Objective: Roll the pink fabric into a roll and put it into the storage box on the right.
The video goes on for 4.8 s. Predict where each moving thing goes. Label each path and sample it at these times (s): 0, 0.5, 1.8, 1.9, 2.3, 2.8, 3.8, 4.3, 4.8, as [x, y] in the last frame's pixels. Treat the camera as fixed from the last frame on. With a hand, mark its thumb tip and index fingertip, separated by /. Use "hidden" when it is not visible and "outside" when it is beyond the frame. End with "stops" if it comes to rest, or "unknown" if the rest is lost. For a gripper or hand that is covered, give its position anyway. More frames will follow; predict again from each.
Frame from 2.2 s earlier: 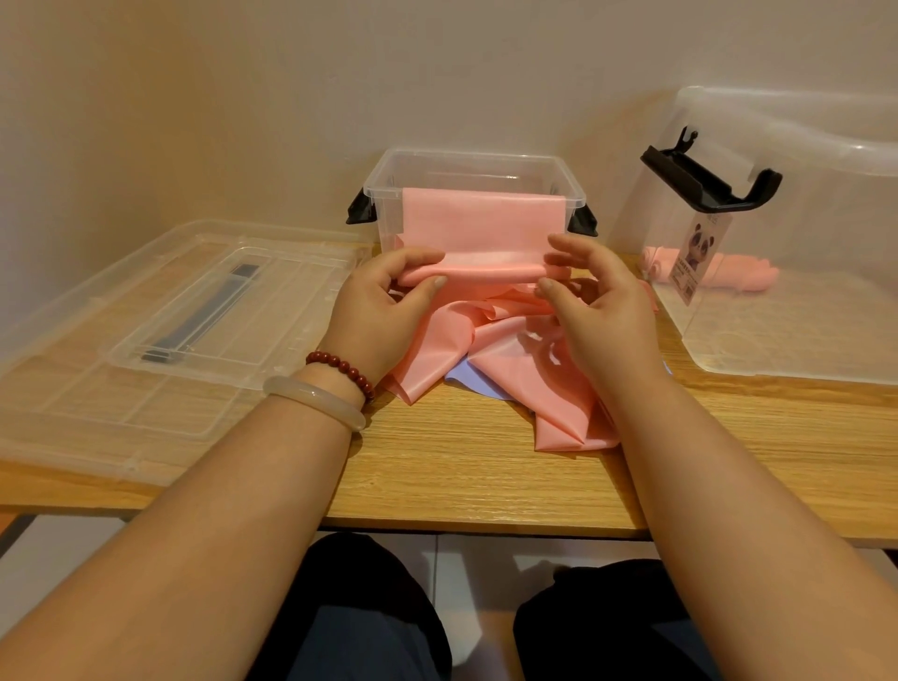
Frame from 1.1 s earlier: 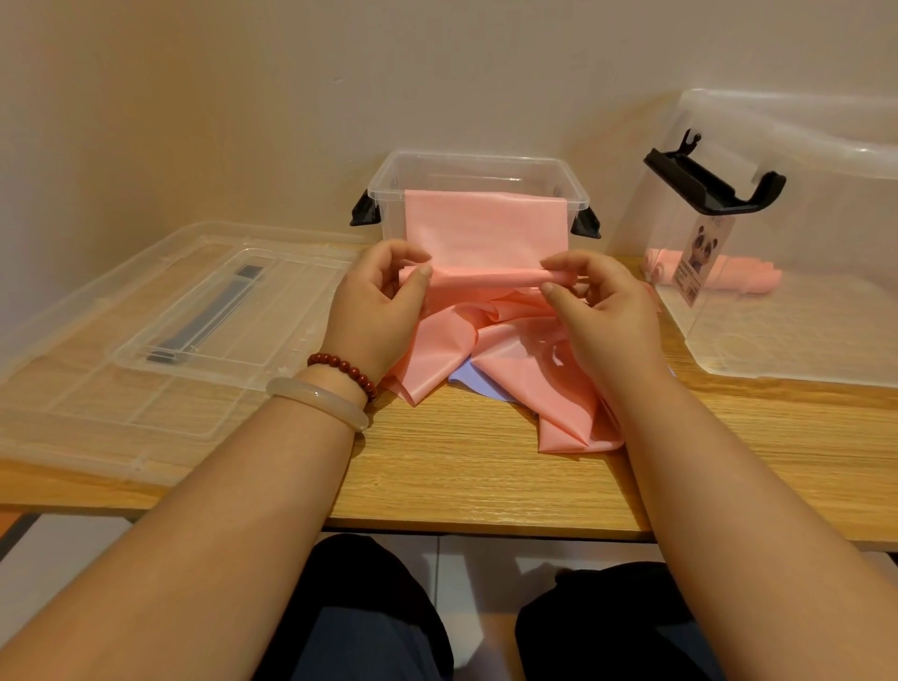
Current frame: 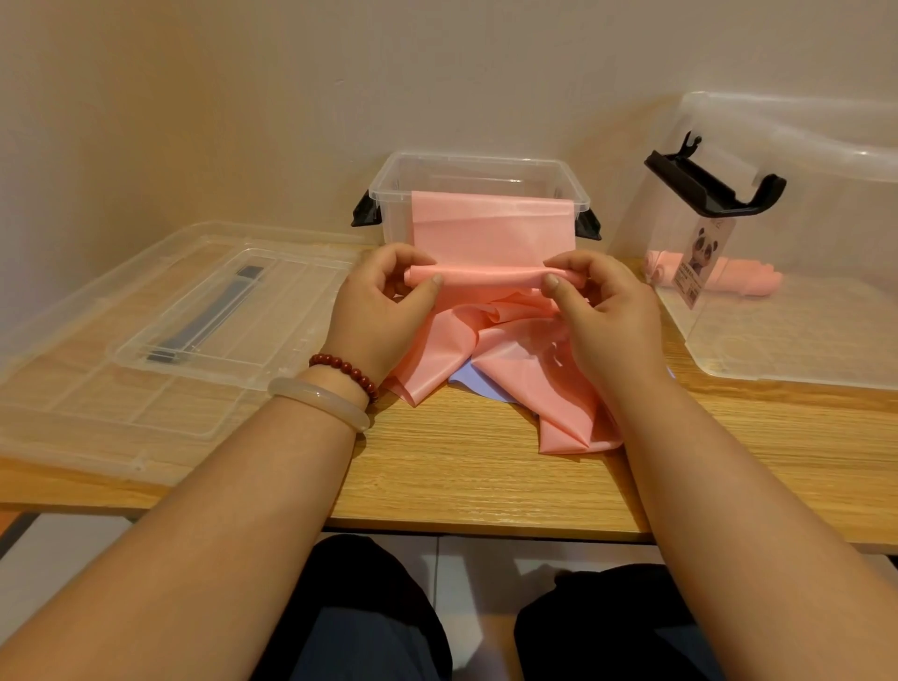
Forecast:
left hand: [436, 275]/[435, 260] [434, 267]/[431, 249] [436, 269]/[435, 253] [435, 267]/[435, 256] [443, 288]/[450, 260] [440, 276]/[438, 244] [442, 277]/[441, 242] [431, 270]/[438, 232] [443, 286]/[449, 253]
right hand: [550, 274]/[544, 260] [544, 284]/[556, 256] [541, 274]/[553, 249] [534, 281]/[555, 250] [550, 275]/[554, 258] [547, 282]/[551, 259] [543, 282]/[546, 262] [546, 277]/[556, 249] [561, 270]/[561, 252]

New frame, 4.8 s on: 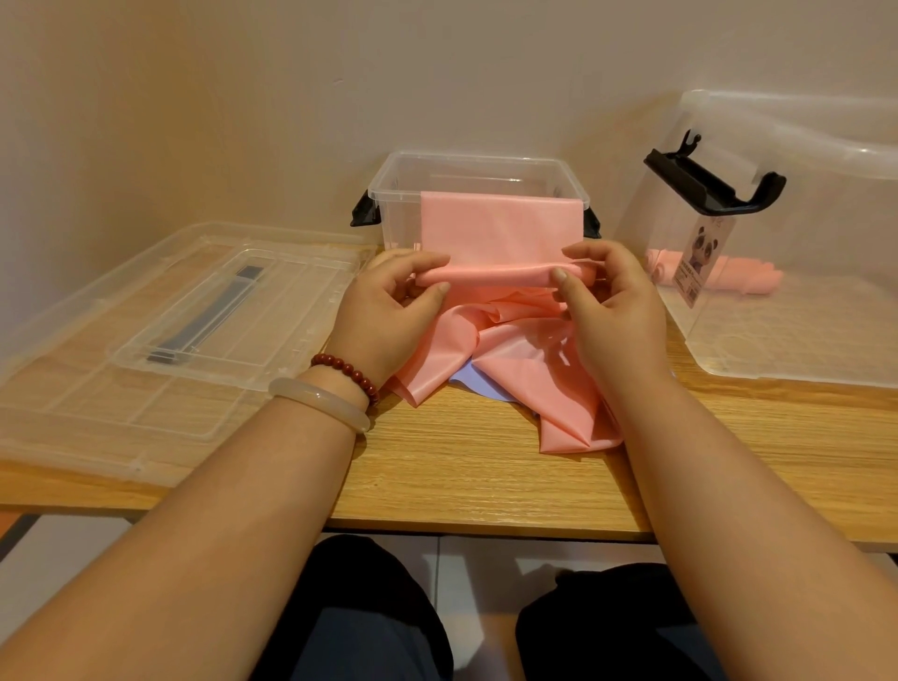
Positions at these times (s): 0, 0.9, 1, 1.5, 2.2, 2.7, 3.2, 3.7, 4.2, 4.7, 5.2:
left hand: [442, 285]/[448, 252] [435, 270]/[434, 241] [434, 268]/[429, 234] [437, 280]/[438, 250] [442, 279]/[446, 252] [441, 277]/[443, 249] [435, 270]/[436, 253] [430, 273]/[439, 250] [437, 275]/[435, 252] [438, 268]/[434, 247] [435, 267]/[433, 243]

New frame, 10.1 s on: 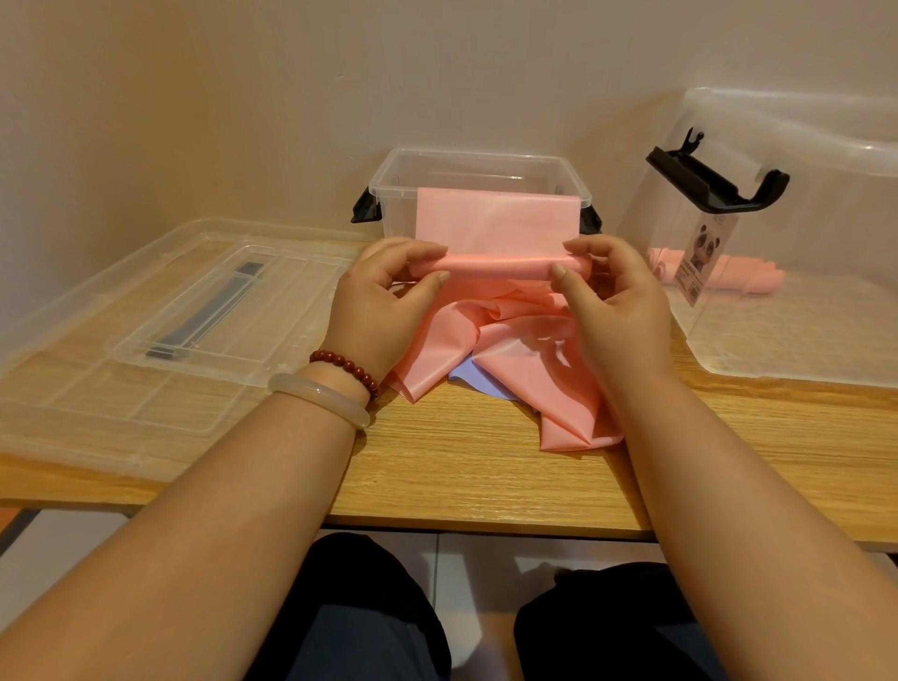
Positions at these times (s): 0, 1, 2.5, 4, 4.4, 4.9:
left hand: [441, 272]/[444, 245] [445, 273]/[443, 236] [449, 279]/[450, 245] [437, 265]/[443, 244] [422, 270]/[442, 239] [438, 273]/[439, 242]

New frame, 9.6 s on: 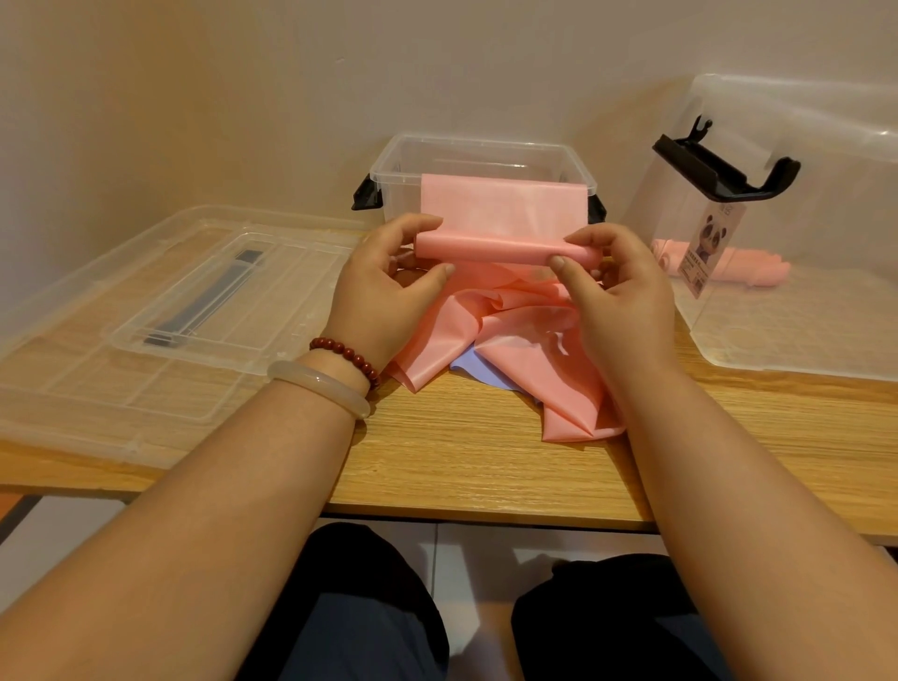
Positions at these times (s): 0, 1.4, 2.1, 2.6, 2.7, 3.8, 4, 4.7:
right hand: [556, 257]/[565, 243] [566, 253]/[568, 229] [563, 252]/[567, 222] [562, 256]/[566, 229] [562, 254]/[566, 227] [556, 260]/[567, 229] [558, 253]/[571, 225] [550, 259]/[569, 220]

